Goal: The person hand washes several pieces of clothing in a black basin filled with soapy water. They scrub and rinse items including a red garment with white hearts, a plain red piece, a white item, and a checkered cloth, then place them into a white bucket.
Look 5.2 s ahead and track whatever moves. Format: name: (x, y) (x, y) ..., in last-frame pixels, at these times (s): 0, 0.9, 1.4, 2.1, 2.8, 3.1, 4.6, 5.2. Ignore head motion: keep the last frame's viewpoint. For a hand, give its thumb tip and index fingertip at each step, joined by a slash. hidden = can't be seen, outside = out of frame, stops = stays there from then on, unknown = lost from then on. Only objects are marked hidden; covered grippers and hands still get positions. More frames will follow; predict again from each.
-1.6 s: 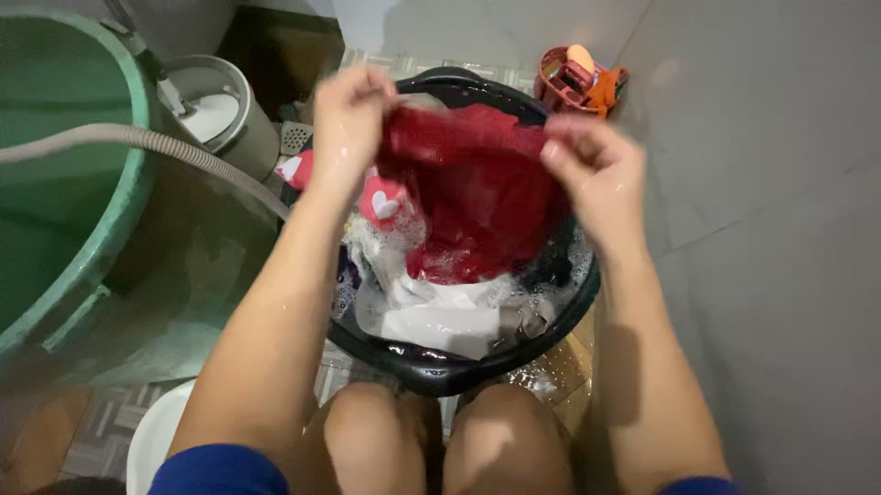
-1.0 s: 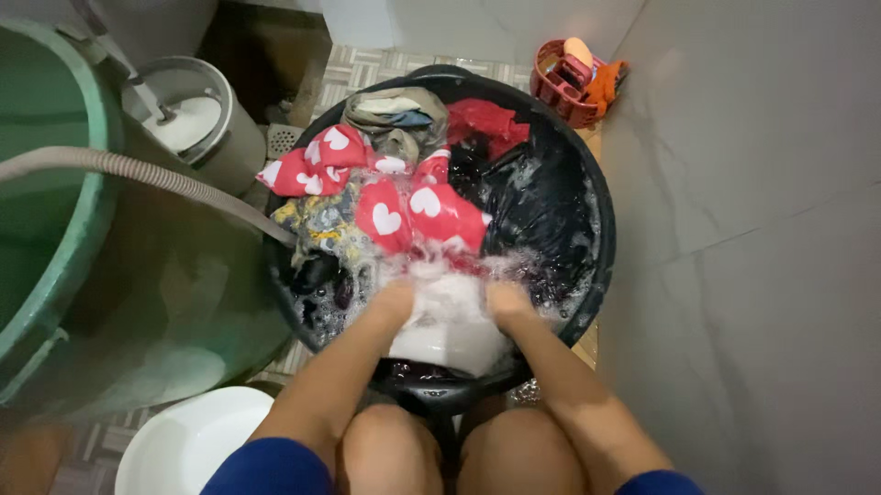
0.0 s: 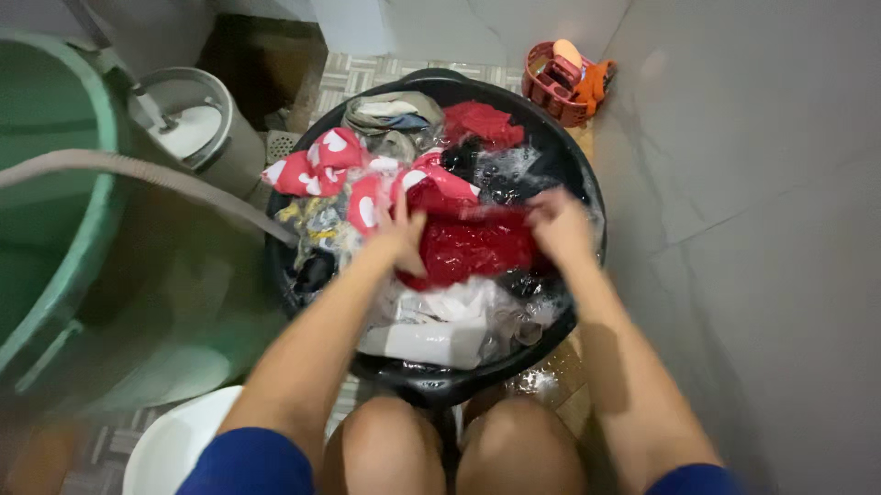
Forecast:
dark red garment: (471, 241) (444, 190) (445, 112) (448, 248) (459, 110) (463, 109) (455, 148) (460, 272)
left hand: (421, 282)/(420, 211) (351, 131)/(370, 119) unknown
right hand: (530, 211)/(529, 196) (533, 160)/(527, 150) (561, 59)/(542, 38) (475, 256)/(474, 228) (593, 8)/(594, 5) (583, 74)/(556, 51) (445, 83)/outside (467, 269)/(471, 236)

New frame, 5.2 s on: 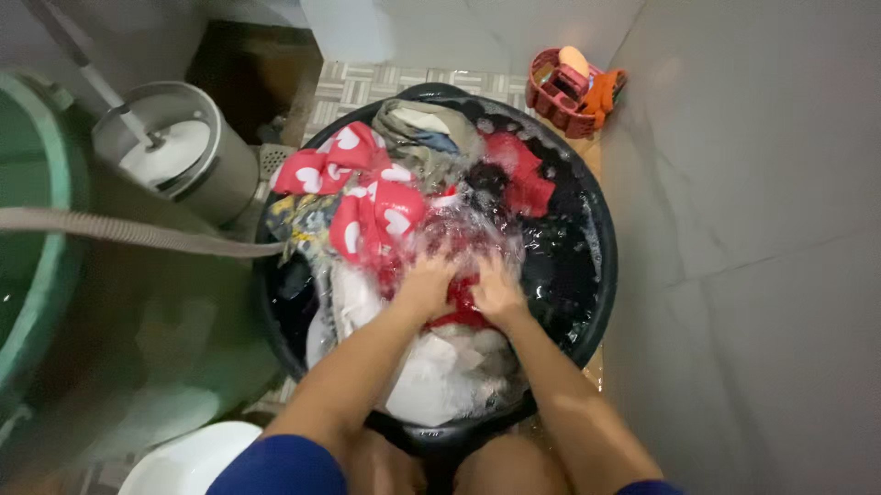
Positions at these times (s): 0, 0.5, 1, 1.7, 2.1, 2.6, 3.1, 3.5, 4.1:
dark red garment: (461, 292) (456, 264) (447, 181) (440, 242) (517, 186) (458, 245) (424, 311) (445, 341) (403, 163)
left hand: (451, 308)/(464, 255) (450, 273)/(457, 218) (456, 269)/(430, 206) (445, 307)/(429, 213) (407, 194)/(418, 151) (448, 173)/(452, 148) (408, 216)/(474, 184) (454, 206)/(448, 227) (460, 221)/(456, 176)
right hand: (469, 289)/(474, 254) (468, 256)/(476, 238) (530, 18)/(519, 41) (464, 162)/(463, 154) (872, 181)/(790, 126) (483, 225)/(448, 189) (465, 277)/(418, 297) (408, 265)/(419, 254) (368, 221)/(374, 169)

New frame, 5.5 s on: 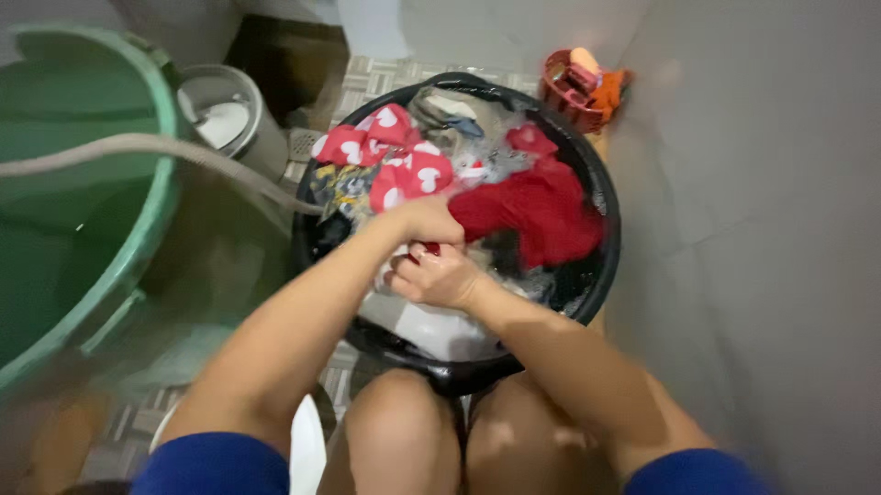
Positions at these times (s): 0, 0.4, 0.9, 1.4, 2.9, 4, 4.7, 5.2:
dark red garment: (516, 213) (317, 288) (251, 465) (287, 393) stops
pale yellow garment: (497, 285) (497, 285) (497, 285) (497, 285) (470, 231) (475, 206) (463, 264) (481, 148)
left hand: (454, 247)/(463, 207) (372, 275)/(354, 248) (273, 486)/(242, 472) (456, 264)/(462, 247) (423, 296)/(429, 274) (471, 177)/(497, 184) (432, 267)/(442, 238) (454, 211)/(454, 169)
right hand: (400, 282)/(393, 273) (483, 261)/(444, 254) (520, 266)/(504, 233) (524, 288)/(525, 250) (481, 264)/(499, 231) (459, 178)/(486, 163) (471, 302)/(482, 285) (476, 143)/(494, 111)

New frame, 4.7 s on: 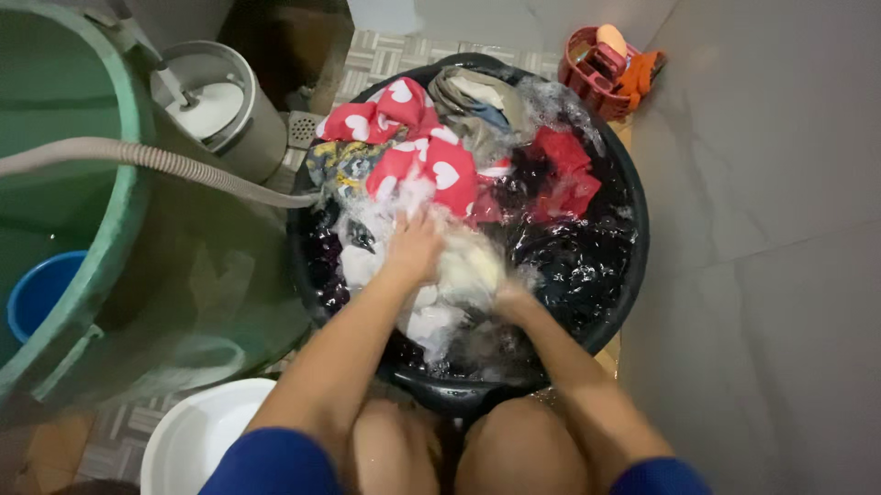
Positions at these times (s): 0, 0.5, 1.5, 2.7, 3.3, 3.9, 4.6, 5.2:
pale yellow garment: (468, 264) (492, 152) (498, 230) (476, 172) (502, 232) (514, 258) (489, 141) (499, 231)
left hand: (435, 268)/(446, 237) (459, 215)/(460, 166) (455, 286)/(453, 256) (446, 166)/(493, 157) (480, 285)/(486, 245) (498, 264)/(508, 208) (443, 135)/(482, 122) (480, 256)/(465, 221)
right hand: (476, 304)/(488, 286) (487, 152)/(509, 114) (537, 213)/(580, 173) (407, 224)/(442, 203) (556, 198)/(573, 183) (498, 266)/(507, 267) (426, 189)/(481, 136) (506, 204)/(541, 184)

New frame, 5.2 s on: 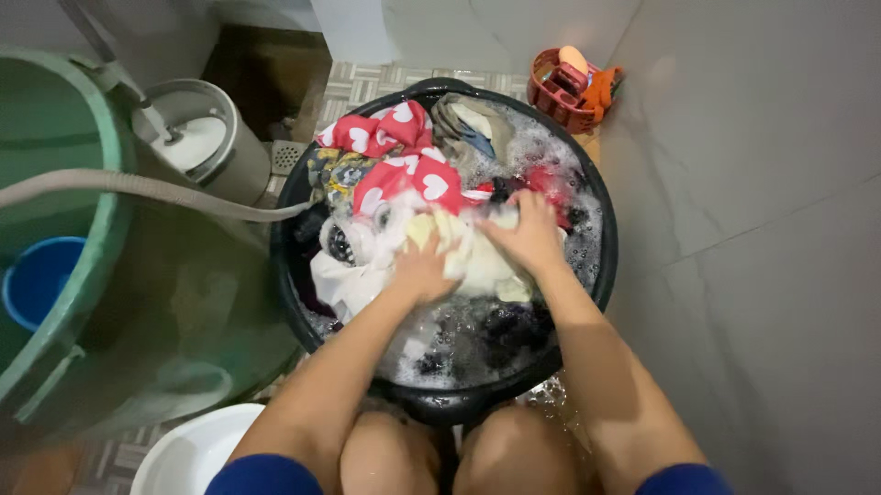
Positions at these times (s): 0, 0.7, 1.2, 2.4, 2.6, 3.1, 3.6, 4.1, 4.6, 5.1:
pale yellow garment: (475, 250) (459, 268) (445, 177) (401, 190) (393, 218) (448, 258) (231, 433) (201, 487) (202, 480) (205, 470)
bright red garment: (548, 193) (548, 193) (548, 193) (548, 193) (548, 193) (548, 193) (548, 193) (548, 193) (540, 230) (500, 250)
left hand: (460, 275)/(444, 242) (445, 293)/(442, 233) (412, 175)/(417, 136) (363, 140)/(398, 141) (426, 156)/(428, 171) (455, 259)/(453, 249) (278, 385)/(260, 375) (274, 466)/(265, 450) (424, 283)/(416, 277) (482, 201)/(484, 201)
right hand: (479, 224)/(511, 205) (465, 246)/(472, 247) (524, 179)/(505, 189) (428, 176)/(439, 156) (376, 266)/(377, 257) (386, 319)/(381, 306) (359, 328)/(311, 311) (366, 311)/(331, 296) (526, 254)/(560, 225) (505, 240)/(512, 241)

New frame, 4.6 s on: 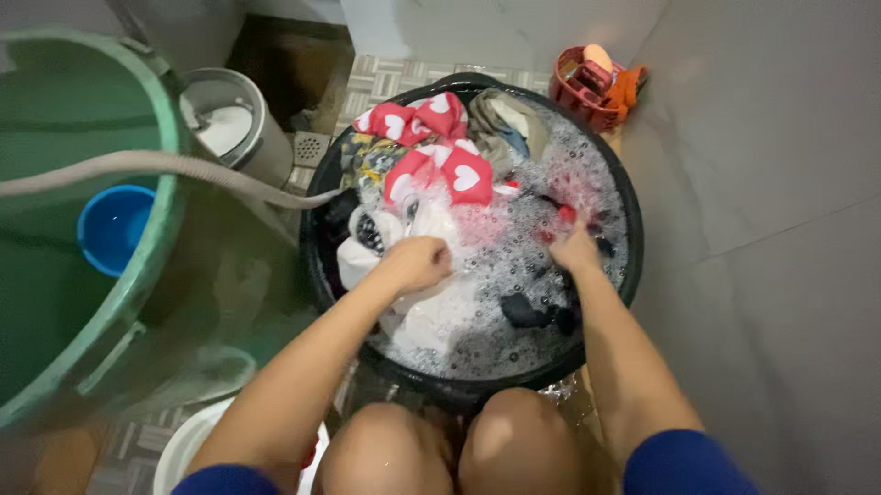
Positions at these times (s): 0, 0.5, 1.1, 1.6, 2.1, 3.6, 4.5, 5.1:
bright red garment: (564, 217) (525, 235) (523, 238) (514, 224) (506, 262) (512, 279) (497, 216) (477, 239)
left hand: (448, 269)/(440, 264) (506, 189)/(507, 190) (484, 192)/(503, 190) (451, 250)/(452, 220) (483, 227)/(480, 220) (480, 276)/(493, 242) (485, 194)/(501, 194) (471, 308)/(467, 279)
right hand: (545, 243)/(579, 215) (528, 227)/(534, 229) (473, 204)/(497, 177) (496, 246)/(568, 214) (486, 269)/(504, 254) (492, 295)/(510, 277) (509, 171)/(520, 156) (472, 270)/(495, 213)

